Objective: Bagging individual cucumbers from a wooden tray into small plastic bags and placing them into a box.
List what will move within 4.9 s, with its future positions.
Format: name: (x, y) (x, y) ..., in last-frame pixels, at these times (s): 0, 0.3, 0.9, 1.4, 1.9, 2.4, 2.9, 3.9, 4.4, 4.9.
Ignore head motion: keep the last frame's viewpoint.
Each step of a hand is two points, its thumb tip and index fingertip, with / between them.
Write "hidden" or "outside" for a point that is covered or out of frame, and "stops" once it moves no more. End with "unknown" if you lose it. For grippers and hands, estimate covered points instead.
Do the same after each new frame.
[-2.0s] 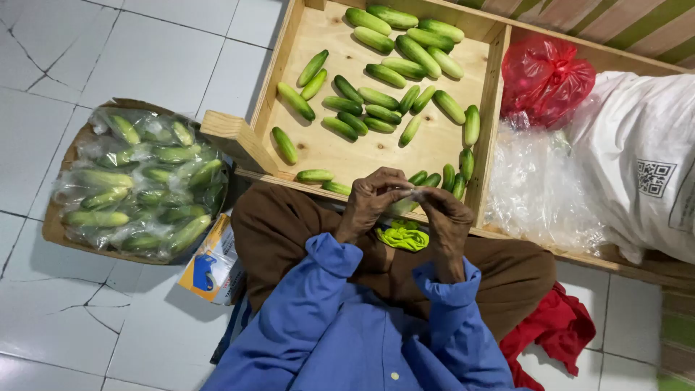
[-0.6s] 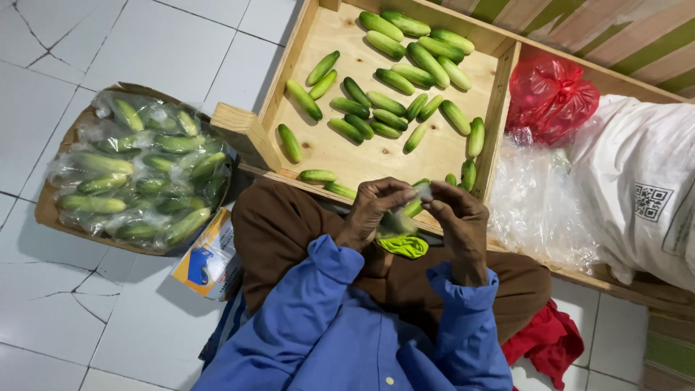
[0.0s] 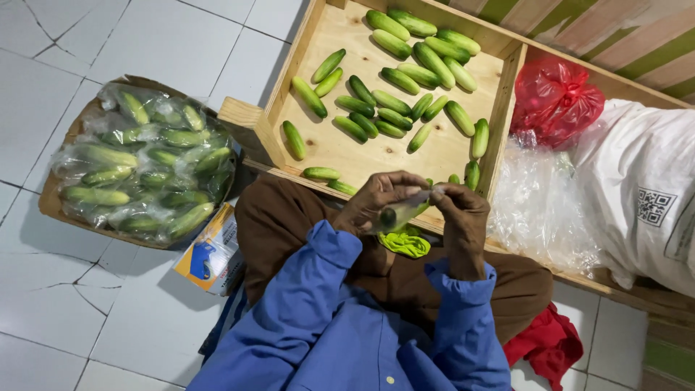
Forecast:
cucumber in a clear plastic bag: (395, 214) (397, 168) (388, 196) (371, 193) (390, 212) (383, 212) (385, 212) (384, 207) (377, 201) (383, 212)
left hand: (423, 189)/(429, 185) (378, 166)/(382, 176) (395, 216)/(392, 223) (380, 201)/(382, 197) (384, 199)/(394, 194) (382, 200)/(381, 196) (386, 204)/(384, 194) (381, 196)/(379, 200) (383, 203)/(378, 196) (388, 203)/(385, 198)
right hand: (433, 193)/(437, 186) (413, 175)/(418, 171) (394, 232)/(399, 230) (391, 228)/(389, 221) (396, 207)/(391, 197) (387, 202)/(389, 198) (387, 205)/(386, 207) (395, 210)/(390, 195) (388, 203)/(390, 198) (389, 206)/(389, 202)

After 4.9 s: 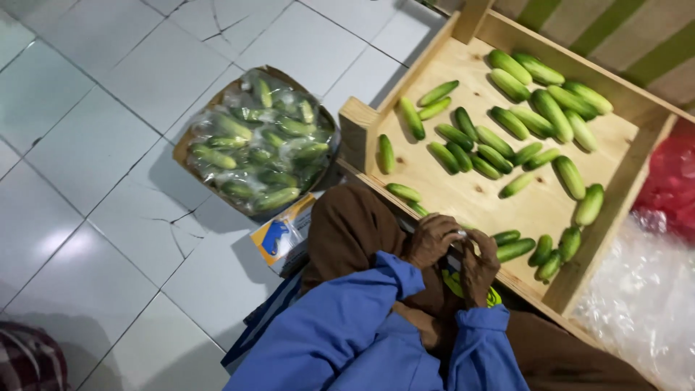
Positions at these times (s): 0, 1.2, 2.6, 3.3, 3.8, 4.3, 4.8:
cucumber in a clear plastic bag: (457, 242) (382, 197) (228, 160) (224, 155) (222, 159) (213, 158) (213, 158)
left hand: (465, 235)/(462, 229) (326, 187)/(336, 187) (176, 145)/(175, 148) (180, 144)/(183, 141) (194, 144)/(198, 142) (369, 190)/(371, 183) (483, 235)/(490, 233)
right hand: (465, 238)/(468, 234) (379, 222)/(390, 193) (266, 176)/(243, 184) (285, 172)/(254, 187) (315, 180)/(275, 186) (405, 209)/(369, 198) (510, 267)/(507, 256)

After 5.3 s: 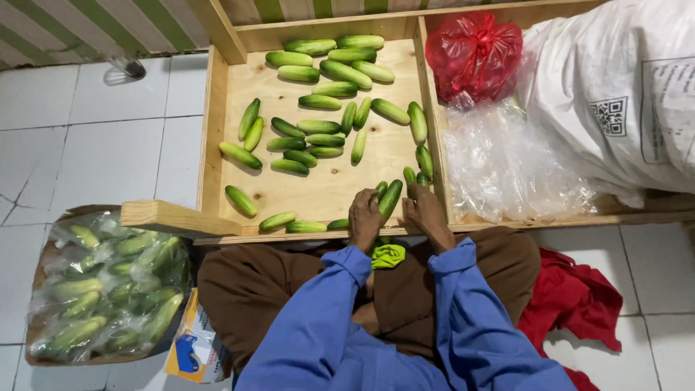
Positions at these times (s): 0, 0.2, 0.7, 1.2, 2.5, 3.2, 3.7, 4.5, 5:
small dark green cucumber: (380, 191) (378, 192) (377, 195) (376, 192) (360, 198) (349, 269) (355, 273) (347, 264) (355, 247)
neon yellow-green cloth: (387, 255) (387, 255) (387, 255) (387, 255) (371, 252) (333, 255) (346, 242) (351, 256) (347, 251)
left hand: (375, 201)/(379, 194) (374, 202)/(373, 191) (376, 208)/(370, 200) (371, 199)/(368, 191) (341, 194)/(342, 189) (328, 241)/(336, 234) (334, 248)/(342, 244) (335, 250)/(349, 245) (346, 253)/(352, 243)
right hand: (407, 199)/(407, 185) (396, 199)/(394, 181) (385, 203)/(374, 185) (384, 203)/(379, 183) (381, 255)/(380, 245) (336, 275)/(339, 257) (357, 258)/(364, 241) (352, 279)/(356, 260) (358, 250)/(353, 248)

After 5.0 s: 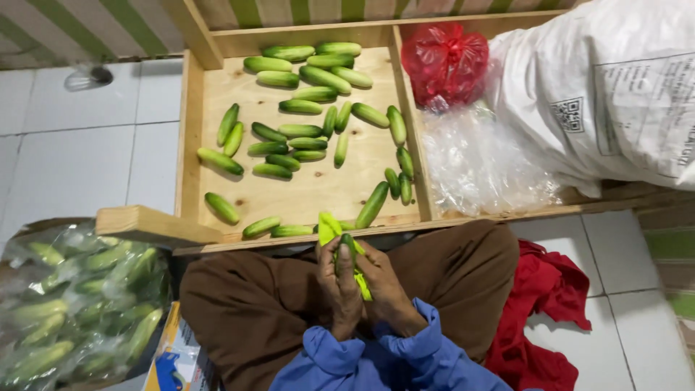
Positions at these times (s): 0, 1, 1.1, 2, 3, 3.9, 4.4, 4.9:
small dark green cucumber: (346, 245) (340, 220) (360, 210) (447, 160) (415, 141) (366, 208) (387, 200) (364, 212)
neon yellow-green cloth: (342, 248) (367, 252) stops
small clear plastic bag: hidden hidden hidden (468, 160) (423, 114) (346, 186) (323, 207) (309, 212)
left hand: (342, 249)/(346, 240) (335, 206)/(338, 202) (359, 197)/(359, 191) (457, 147)/(454, 149) (415, 127)/(423, 125) (340, 200)/(338, 188) (315, 215)/(314, 209) (346, 233)/(311, 216)
right hand: (353, 246)/(348, 244) (397, 230)/(396, 211) (427, 197)/(428, 185) (482, 152)/(489, 134) (472, 148)/(463, 148) (356, 222)/(361, 202) (369, 207)/(375, 190) (338, 214)/(350, 206)

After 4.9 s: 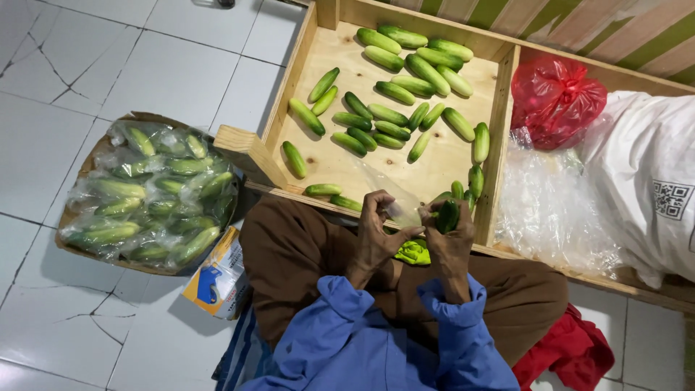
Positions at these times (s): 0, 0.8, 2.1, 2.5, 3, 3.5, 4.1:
small clear plastic bag: (393, 197) (405, 210) (412, 208) (416, 213) (418, 211) (426, 210) (416, 210)
left hand: (420, 228)/(391, 200) (394, 206)/(390, 199) (408, 211)/(397, 200) (403, 208)/(403, 208) (400, 202)/(405, 199) (420, 199)/(414, 199) (427, 202)/(416, 202)
right hand: (421, 209)/(435, 205) (445, 219)/(445, 206) (426, 216)/(428, 216) (437, 213)/(452, 194) (440, 208)/(446, 197) (443, 205)/(448, 199) (434, 211)/(438, 206)

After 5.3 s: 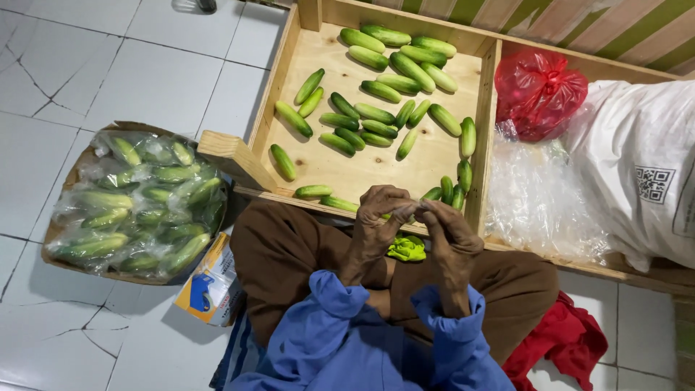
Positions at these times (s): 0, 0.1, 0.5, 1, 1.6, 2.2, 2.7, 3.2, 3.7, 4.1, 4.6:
small dark green cucumber: hidden hidden hidden hidden (384, 250) (390, 252) (394, 254) (384, 243) (388, 180) (383, 200) (383, 206)
small clear plastic bag: (413, 211) (413, 211) (411, 217) (402, 242) (397, 244) (417, 233) (404, 245) (393, 238) (389, 183) (389, 210) (387, 215)
left hand: (415, 206)/(416, 203) (417, 208)/(414, 201) (415, 212)/(414, 202) (419, 237)/(423, 211) (420, 227)/(417, 221) (420, 230)/(420, 226) (425, 225)/(423, 229) (417, 221)/(421, 210) (381, 204)/(390, 207) (391, 226)/(393, 234) (390, 231)/(387, 238)
right hand: (420, 213)/(424, 205) (415, 214)/(426, 203) (426, 217)/(433, 212) (417, 245)/(417, 228) (419, 234)/(419, 220) (438, 231)/(439, 223) (421, 237)/(425, 223) (418, 225)/(421, 220) (399, 191)/(405, 191) (397, 247)/(399, 245) (391, 254)/(394, 249)

